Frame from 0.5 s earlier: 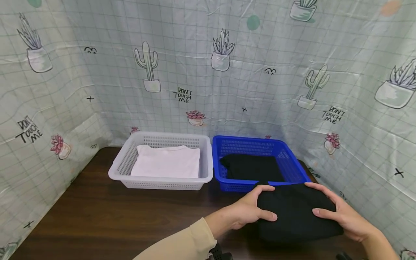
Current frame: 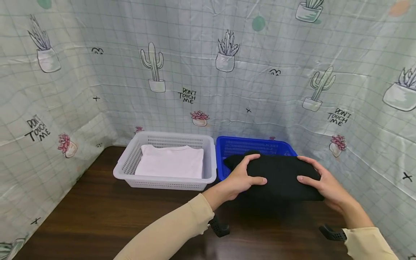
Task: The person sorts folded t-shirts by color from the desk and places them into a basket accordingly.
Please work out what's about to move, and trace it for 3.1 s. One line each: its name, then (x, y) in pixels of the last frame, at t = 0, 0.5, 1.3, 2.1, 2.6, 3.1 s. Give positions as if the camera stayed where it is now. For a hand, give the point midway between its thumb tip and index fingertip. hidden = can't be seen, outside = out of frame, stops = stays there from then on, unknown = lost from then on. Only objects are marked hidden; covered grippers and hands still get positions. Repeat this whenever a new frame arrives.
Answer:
folded black t-shirt: (283, 178) (267, 162) (261, 166) (259, 167) (259, 168) hidden
left hand: (265, 166) (251, 154) (246, 158) (245, 161) (246, 162) unknown
right hand: (298, 165) (281, 152) (275, 156) (272, 161) (273, 162) unknown

